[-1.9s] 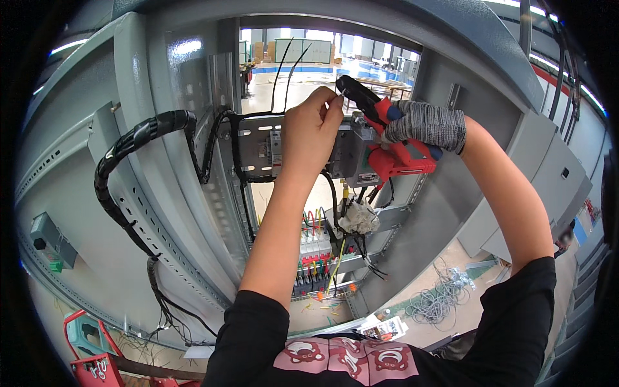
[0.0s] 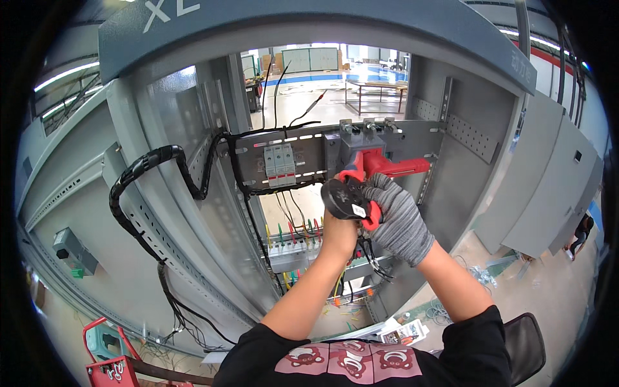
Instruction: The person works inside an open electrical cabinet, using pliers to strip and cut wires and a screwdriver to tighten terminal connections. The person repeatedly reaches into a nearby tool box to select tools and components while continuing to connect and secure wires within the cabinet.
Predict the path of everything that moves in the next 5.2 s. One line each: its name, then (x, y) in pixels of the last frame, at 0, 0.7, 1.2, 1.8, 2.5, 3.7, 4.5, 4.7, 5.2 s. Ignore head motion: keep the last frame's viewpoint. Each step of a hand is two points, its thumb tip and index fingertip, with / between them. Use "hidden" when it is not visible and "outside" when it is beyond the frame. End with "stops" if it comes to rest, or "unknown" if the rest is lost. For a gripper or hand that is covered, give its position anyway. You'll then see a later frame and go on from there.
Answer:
red-handled crimping pliers: (352, 196) (339, 185) (400, 85) (361, 75) (352, 75) (358, 73) (358, 82) (339, 87) (330, 82)
thin black wire: (276, 91) (276, 91) (286, 69) (314, 93) (313, 94) (307, 82) (302, 80) (299, 79) (288, 78)
left hand: (350, 186)/(359, 175) (340, 178)/(351, 163) (290, 68)/(280, 69) (315, 95)/(304, 96) (313, 96)/(304, 97) (309, 86)/(306, 87) (304, 84)/(300, 86) (301, 83)/(297, 85) (292, 80)/(292, 83)
right hand: (360, 218)/(357, 189) (356, 207)/(353, 177) (383, 93)/(380, 93) (340, 77)/(340, 77) (337, 78)/(334, 78) (341, 83)/(349, 80) (361, 83)/(346, 82) (336, 96)/(329, 97) (330, 97)/(333, 98)

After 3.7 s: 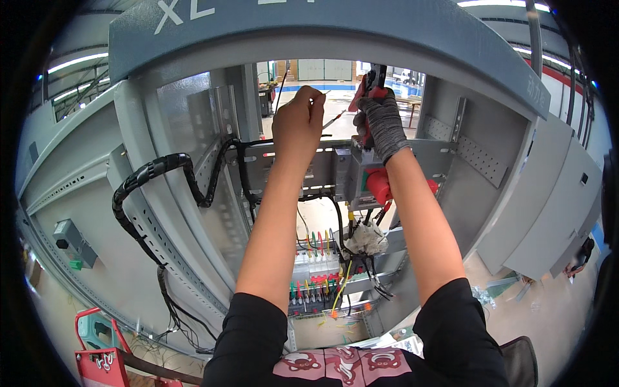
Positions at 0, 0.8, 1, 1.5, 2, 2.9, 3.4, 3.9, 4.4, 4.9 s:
red-handled crimping pliers: (371, 89) (372, 99) (352, 103) (343, 97) (342, 100) (399, 118) (352, 204) (358, 189) (435, 115) (383, 93)
thin black wire: (320, 96) (316, 94) (312, 93) (303, 91) (306, 91) (298, 91) stops
thin black wire: (280, 89) (280, 89) (280, 89) (280, 89) (280, 89) (280, 89) (280, 89) (280, 89) (279, 84) (323, 106)
left hand: (322, 100)/(318, 100) (317, 98)/(313, 99) (314, 97)/(310, 98) (305, 93)/(304, 96) (309, 94)/(308, 96) (294, 119)/(294, 109) (357, 186)/(355, 181) (347, 175)/(349, 176) (281, 85)/(279, 88) (322, 107)/(318, 105)
right hand: (354, 99)/(362, 96) (375, 100)/(360, 98) (348, 112)/(341, 112) (342, 114)/(345, 114) (343, 124)/(346, 118) (397, 137)/(399, 113) (360, 219)/(360, 192) (364, 201)/(365, 178) (412, 114)/(411, 109) (361, 93)/(362, 91)

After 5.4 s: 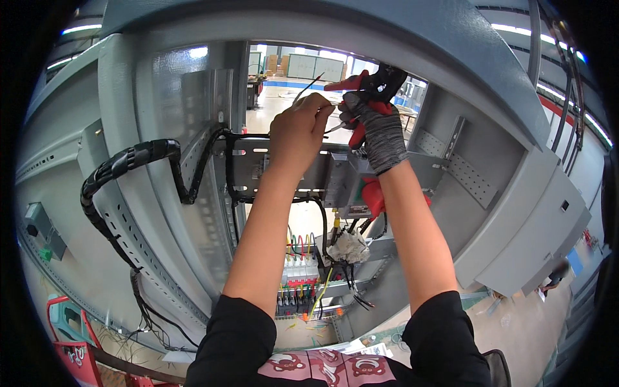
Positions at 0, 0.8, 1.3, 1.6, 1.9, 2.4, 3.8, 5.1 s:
red-handled crimping pliers: (371, 93) (362, 92) (390, 94) (406, 110) (404, 108) (372, 94) (344, 80) (397, 136)
thin black wire: (329, 106) (321, 108) (326, 105) (325, 99) (318, 95) (315, 93) (319, 110) (294, 136)
left hand: (329, 109)/(325, 105) (326, 109)/(324, 104) (328, 107)/(323, 108) (328, 102)/(322, 106) (322, 100)/(313, 104) (320, 96)/(314, 101) (322, 109)/(320, 106) (284, 139)/(286, 136)
right hand: (348, 97)/(349, 94) (338, 100)/(339, 99) (365, 94)/(371, 96) (395, 113)/(393, 108) (404, 112)/(394, 91) (353, 106)/(357, 96) (331, 99)/(331, 79) (371, 161)/(374, 139)

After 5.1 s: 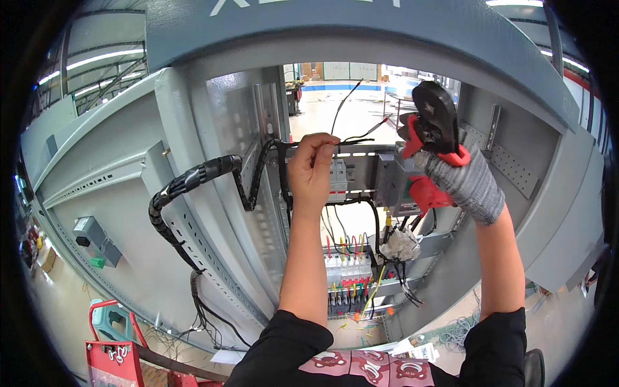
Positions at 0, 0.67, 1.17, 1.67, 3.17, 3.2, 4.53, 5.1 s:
red-handled crimping pliers: (435, 134) (417, 156) (398, 97) (388, 99) (384, 102) (383, 101) outside outside
thin black wire: (341, 143) (354, 127) (351, 91) (357, 93) (353, 95) (353, 95) hidden hidden
left hand: (331, 145)/(332, 142) (350, 128)/(348, 127) (351, 97)/(349, 100) (355, 98)/(354, 101) (352, 100)/(349, 101) (350, 101)/(349, 101) (391, 351)/(394, 356) (432, 382)/outside
right hand: (413, 159)/(414, 138) (408, 170)/(400, 160) (396, 119)/(399, 110) (385, 122)/(386, 113) (385, 116)/(389, 105) (384, 115)/(389, 105) outside outside

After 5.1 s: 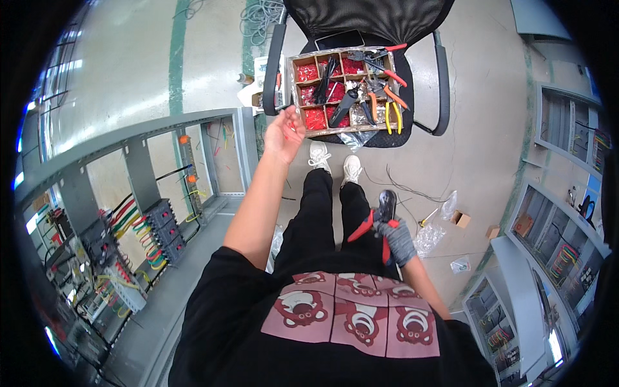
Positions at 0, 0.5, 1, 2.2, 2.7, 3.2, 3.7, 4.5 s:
red-handled crimping pliers: (382, 219) (358, 206) (354, 200) (346, 151) (349, 168) (345, 172) (346, 173) (353, 172)
handful of small red ferrules: (291, 127) (295, 104) hidden hidden hidden hidden hidden hidden
left hand: (285, 110)/(297, 108) (282, 92)/(298, 84) (297, 59)/(307, 64) (299, 87)/(303, 80) (301, 114)/(305, 103) (313, 118)/(311, 110) (310, 115)/(310, 110) (320, 101)/(313, 105)
right hand: (379, 222)/(378, 218) (352, 211)/(353, 200) (347, 208)/(349, 198) (348, 161)/(350, 156) (348, 178)/(351, 172) (344, 182)/(347, 177) (345, 184)/(348, 177) (352, 183)/(356, 177)

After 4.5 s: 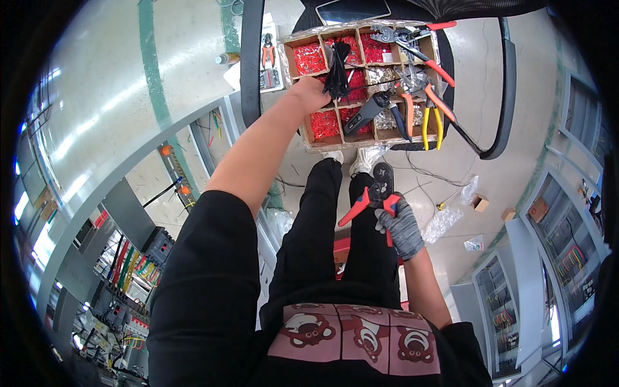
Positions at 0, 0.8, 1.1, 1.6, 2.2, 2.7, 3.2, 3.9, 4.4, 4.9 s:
left hand: (328, 94)/(319, 97) (300, 80)/(303, 70) (323, 108)/(316, 96) (312, 112)/(311, 101) (310, 110)/(312, 102) (312, 111)/(312, 103) (315, 104)/(313, 102) (331, 93)/(322, 94) (319, 98)/(317, 94) (311, 91)/(315, 84)

